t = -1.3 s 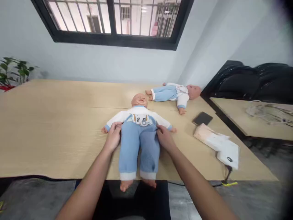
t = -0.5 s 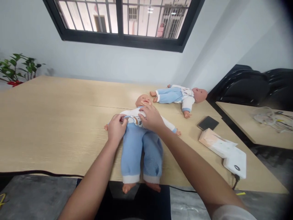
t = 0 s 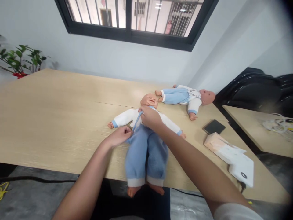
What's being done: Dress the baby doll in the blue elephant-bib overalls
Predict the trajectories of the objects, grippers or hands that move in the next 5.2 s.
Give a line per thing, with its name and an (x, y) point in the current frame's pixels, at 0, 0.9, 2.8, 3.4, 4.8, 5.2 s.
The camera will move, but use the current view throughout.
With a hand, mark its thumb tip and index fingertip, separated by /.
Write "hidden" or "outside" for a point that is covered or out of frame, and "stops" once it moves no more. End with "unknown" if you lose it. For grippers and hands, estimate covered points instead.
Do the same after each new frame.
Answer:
right hand: (143, 114)/(139, 112) (136, 115)/(133, 115) (125, 132)/(128, 128) (140, 125)/(138, 126) (135, 141)/(138, 139) (136, 141)/(138, 140)

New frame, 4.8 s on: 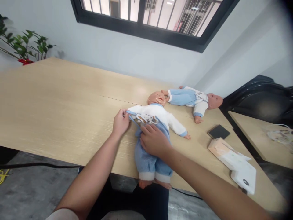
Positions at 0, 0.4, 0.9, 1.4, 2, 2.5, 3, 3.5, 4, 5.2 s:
baby doll in white shirt: (153, 126) (154, 127) (154, 126) (158, 127) (159, 128) (155, 125) (158, 126) stops
blue elephant-bib overalls: (152, 147) (153, 147) (154, 147) (160, 147) (162, 149) (160, 148) (161, 148) (158, 145) (158, 145) (155, 145)
left hand: (128, 112)/(129, 112) (140, 122)/(138, 125) (144, 125)/(140, 121) (148, 132)/(144, 123) (150, 125)/(145, 128) (142, 120)/(142, 123) (141, 124)/(142, 122) (138, 122)/(138, 119) (139, 114)/(136, 114) (146, 110)/(144, 108)
right hand: (141, 139)/(143, 137) (141, 139)/(143, 138) (167, 129)/(167, 131) (173, 128)/(174, 128) (142, 113)/(141, 112) (136, 116)/(131, 112) (141, 113)/(134, 107) (148, 113)/(142, 112) (150, 118)/(144, 116) (148, 110)/(147, 113)

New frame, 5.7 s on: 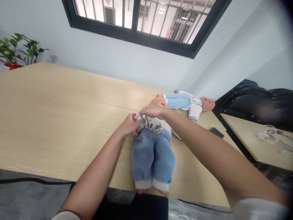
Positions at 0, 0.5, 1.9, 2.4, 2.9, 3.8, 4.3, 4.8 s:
baby doll in white shirt: (153, 130) (153, 131) (155, 134) (152, 133) (152, 133) (149, 135) (153, 138) (159, 136)
blue elephant-bib overalls: (153, 152) (153, 152) (148, 156) (147, 156) (146, 156) (147, 158) (149, 160) (151, 161)
left hand: (143, 119)/(138, 116) (145, 127)/(135, 130) (136, 134)/(128, 139) (144, 126)/(137, 124) (140, 126)/(139, 121) (140, 126)/(138, 122) (155, 135)/(153, 131) (171, 153)/(166, 154)
right hand: (137, 113)/(141, 116) (135, 114)/(142, 116) (148, 113)/(154, 115) unknown

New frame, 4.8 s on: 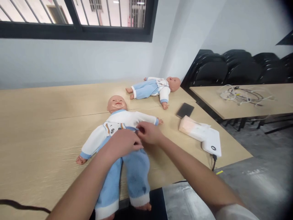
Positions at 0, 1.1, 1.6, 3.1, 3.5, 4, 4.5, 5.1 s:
left hand: (141, 145)/(138, 147) (135, 128)/(135, 131) (136, 120)/(138, 122) (138, 125)/(135, 127) (136, 123)/(135, 126) (133, 124)/(137, 121) (137, 122)/(140, 122) (137, 123)/(139, 124)
right hand: (138, 132)/(139, 132) (139, 131)/(138, 135) (138, 129)/(138, 130) (146, 132)/(142, 131) (144, 129)/(143, 132) (151, 121)/(149, 116) (156, 118)/(157, 107) (144, 112)/(144, 104)

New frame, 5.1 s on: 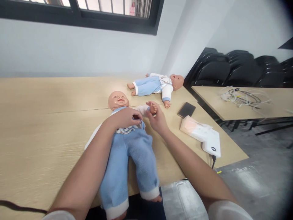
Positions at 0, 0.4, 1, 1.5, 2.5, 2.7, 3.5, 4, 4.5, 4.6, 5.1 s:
baby doll in white shirt: (125, 132) (125, 131) (126, 131) (127, 131) (128, 134) (125, 135) (121, 136) stops
left hand: (140, 121)/(142, 122) (141, 120)/(143, 121) (141, 116)/(142, 117) (141, 115)/(139, 113) (135, 125)/(128, 130) (131, 130)/(126, 134) (137, 134)/(131, 136) stops
right hand: (147, 110)/(148, 102) (138, 122)/(135, 112) (143, 122)/(140, 113) (144, 118)/(144, 124) (144, 118)/(143, 121) (143, 118)/(142, 122) (139, 125)/(141, 125) (145, 134)/(146, 132) (146, 131)/(144, 134) (146, 130)/(144, 131) (144, 130)/(147, 137)

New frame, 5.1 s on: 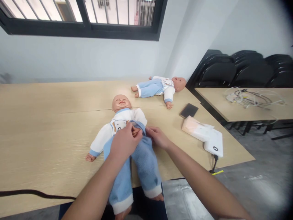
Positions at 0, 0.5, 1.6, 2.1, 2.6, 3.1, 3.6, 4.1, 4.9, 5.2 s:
blue elephant-bib overalls: (130, 156) (130, 156) (125, 161) (126, 160) (125, 161) (126, 161) (128, 161) (130, 161) stops
left hand: (139, 130)/(134, 132) (139, 131)/(134, 133) (129, 134)/(124, 136) (128, 130)/(123, 133) (131, 129)/(125, 133) (134, 130)/(129, 134) (137, 132)/(129, 136) (138, 133)/(132, 137) stops
right hand: (145, 128)/(149, 135) (142, 134)/(144, 135) (135, 154)/(139, 155) (136, 144)/(137, 143) (139, 138)/(138, 139) (137, 139)/(140, 139) (143, 132)/(145, 136) (147, 148)/(147, 149) (150, 135)/(147, 138) (144, 131)/(147, 137)

